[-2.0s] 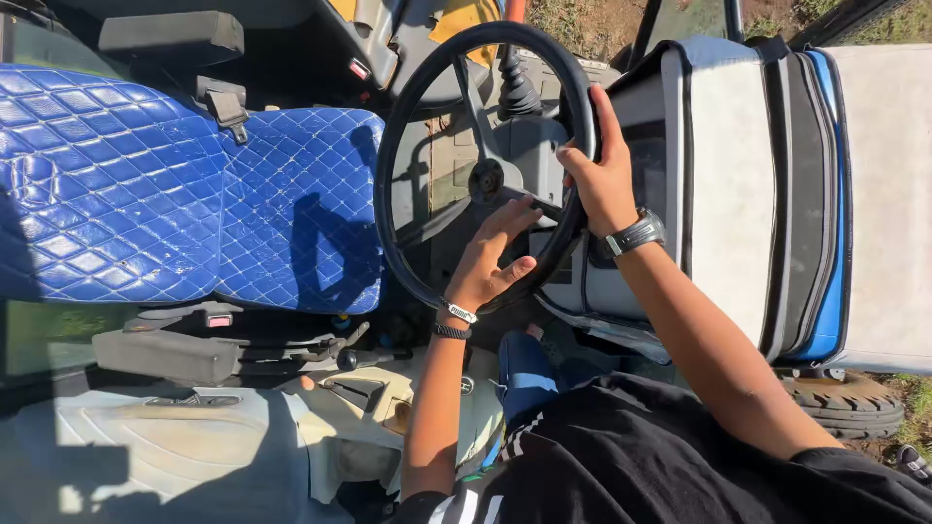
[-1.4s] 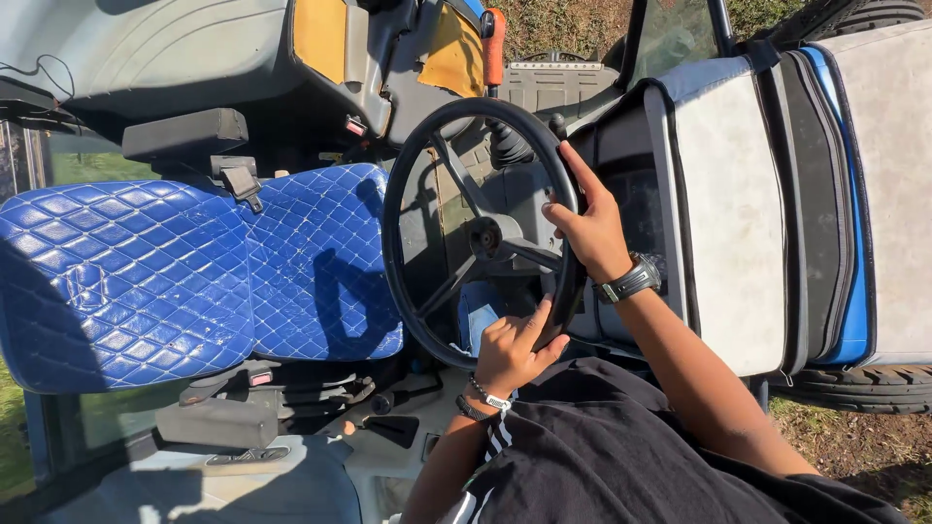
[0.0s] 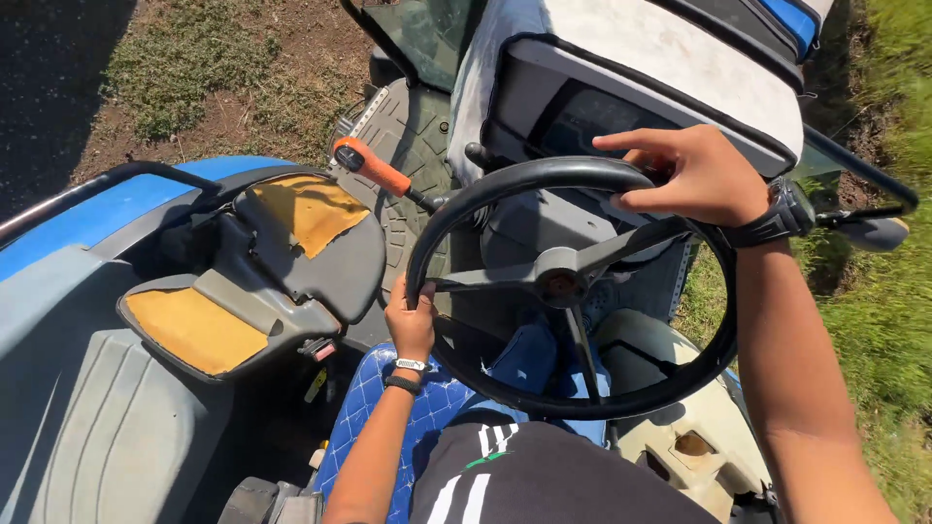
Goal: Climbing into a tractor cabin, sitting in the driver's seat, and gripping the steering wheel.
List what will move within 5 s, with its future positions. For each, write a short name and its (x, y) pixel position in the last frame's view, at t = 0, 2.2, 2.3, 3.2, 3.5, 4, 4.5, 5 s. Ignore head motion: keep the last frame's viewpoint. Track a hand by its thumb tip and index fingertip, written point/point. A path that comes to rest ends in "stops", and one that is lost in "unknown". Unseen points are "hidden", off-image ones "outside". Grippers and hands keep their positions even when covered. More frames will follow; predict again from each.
black steering wheel: (561, 284) hidden hidden (544, 320) (564, 318) (538, 315) (562, 318) (538, 324)

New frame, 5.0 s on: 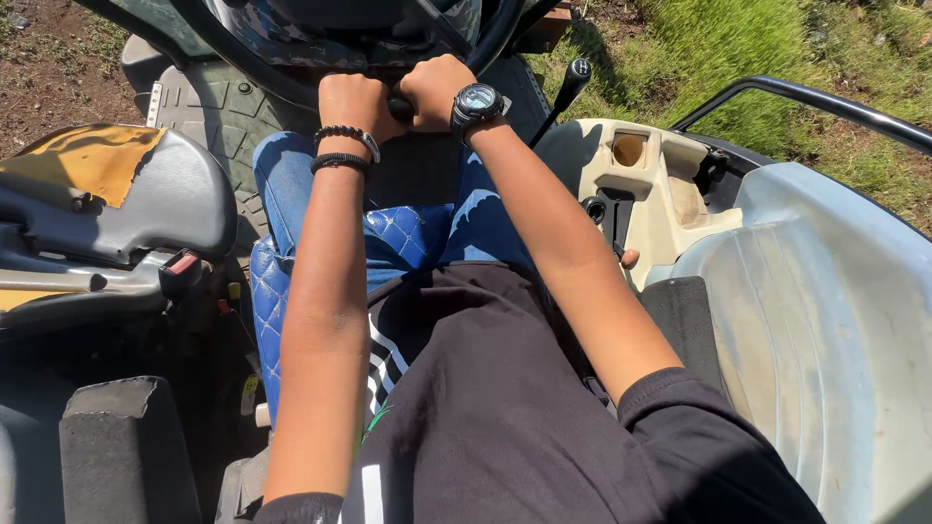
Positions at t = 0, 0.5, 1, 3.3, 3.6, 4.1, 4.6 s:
black steering wheel: (349, 15) outside outside (421, 52) (347, 30) outside (430, 28)
left hand: (397, 125)/(373, 112) (400, 125)/(374, 109) (400, 127)/(375, 112) (383, 113)/(382, 101) (403, 100)/(405, 88) (410, 116)/(398, 108) (406, 122)/(388, 114)
right hand: (416, 118)/(414, 108) (414, 121)/(417, 111) (414, 122)/(414, 112) (400, 127)/(402, 115) (410, 115)/(415, 95) (422, 124)/(445, 105) (415, 128)/(434, 110)

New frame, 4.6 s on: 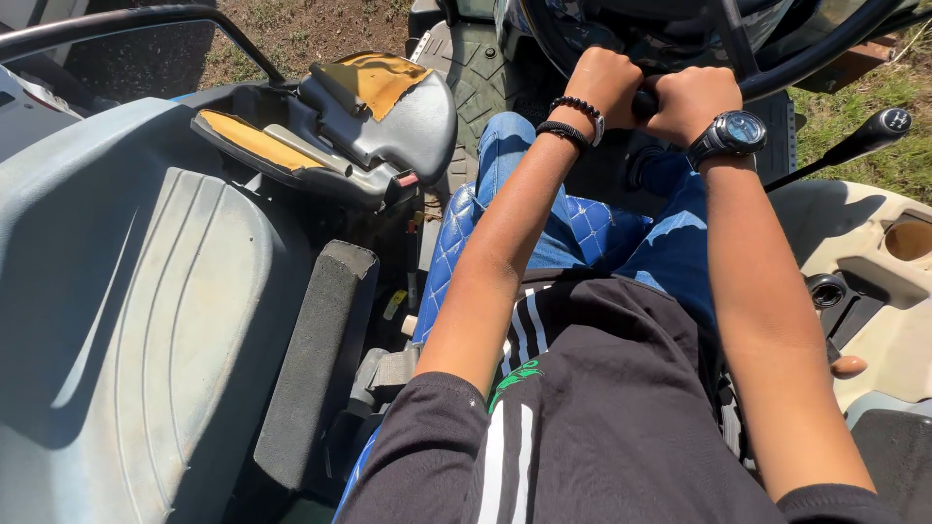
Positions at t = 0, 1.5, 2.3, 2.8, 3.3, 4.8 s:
black steering wheel: (706, 15) (691, 36) outside outside outside outside
right hand: (637, 116)/(666, 103) (632, 112)/(663, 105) (637, 110)/(639, 103) (635, 116)/(637, 105) (636, 120)/(643, 109) (637, 121)/(666, 92)

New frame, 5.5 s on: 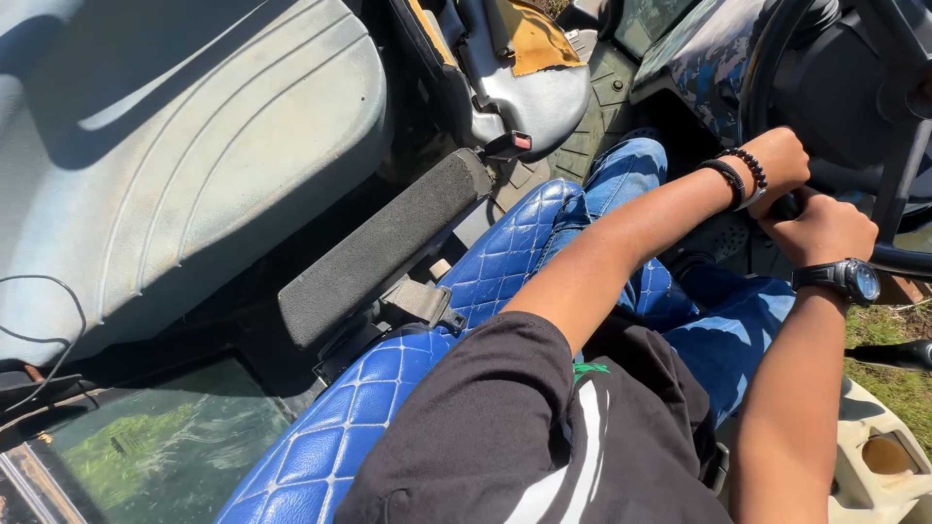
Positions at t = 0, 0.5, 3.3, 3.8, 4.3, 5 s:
black steering wheel: (906, 95) (908, 140) (856, 229) (773, 210) (857, 247) (807, 198)
right hand: (762, 213)/(796, 210) (755, 224)/(793, 229) (781, 224)/(806, 219) (778, 228)/(793, 223) (775, 217)/(800, 207) (781, 221)/(798, 216)

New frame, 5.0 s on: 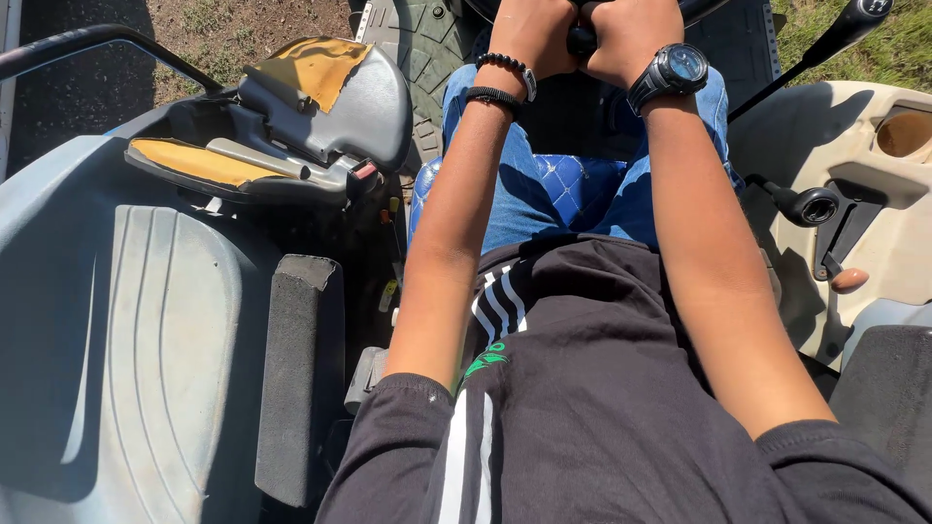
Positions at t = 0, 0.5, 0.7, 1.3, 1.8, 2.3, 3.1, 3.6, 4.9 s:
black steering wheel: (597, 7) (587, 24) (585, 3) outside outside outside outside outside outside
right hand: (599, 44)/(607, 28) (594, 45)/(599, 26) (591, 40)/(594, 15) (595, 46)/outside (591, 50)/(592, 33) (588, 54)/(591, 35) (596, 46)/(602, 33) (592, 43)/outside (574, 45)/(602, 26)

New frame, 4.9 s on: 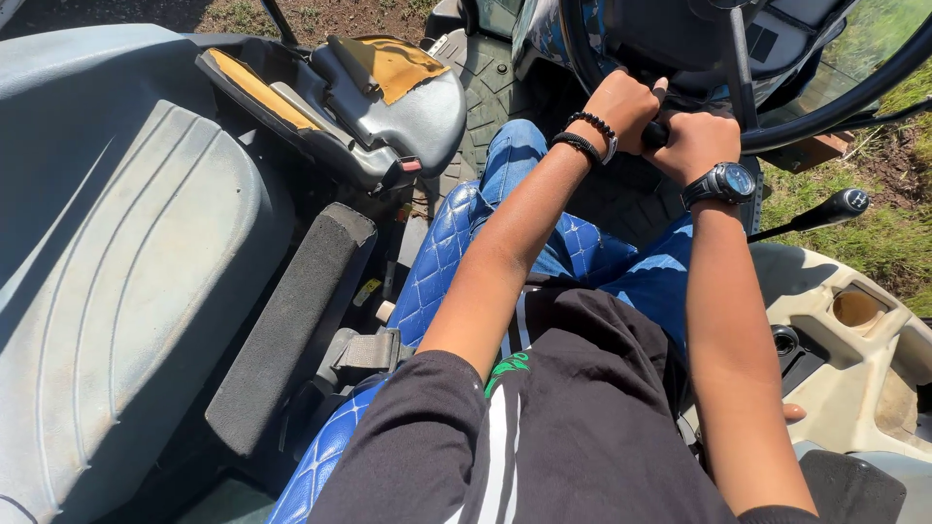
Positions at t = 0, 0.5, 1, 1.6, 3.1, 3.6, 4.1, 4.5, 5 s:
black steering wheel: (731, 12) (733, 64) (729, 81) (730, 73) (736, 55) (736, 46) (736, 54) (734, 69) (736, 62)
left hand: (643, 140)/(661, 74) (645, 146)/(677, 80) (634, 134)/(627, 127) (631, 131)/(625, 122) (635, 130)/(631, 124) (634, 126)/(685, 56) (634, 126)/(663, 81) (631, 131)/(631, 118) (633, 128)/(633, 115)
right hand: (643, 140)/(670, 135) (661, 150)/(680, 134) (666, 129)/(677, 120) (653, 157)/(633, 141) (642, 127)/(675, 129) (642, 123)/(690, 89) (642, 125)/(679, 125) (645, 124)/(692, 73) (644, 127)/(680, 121)

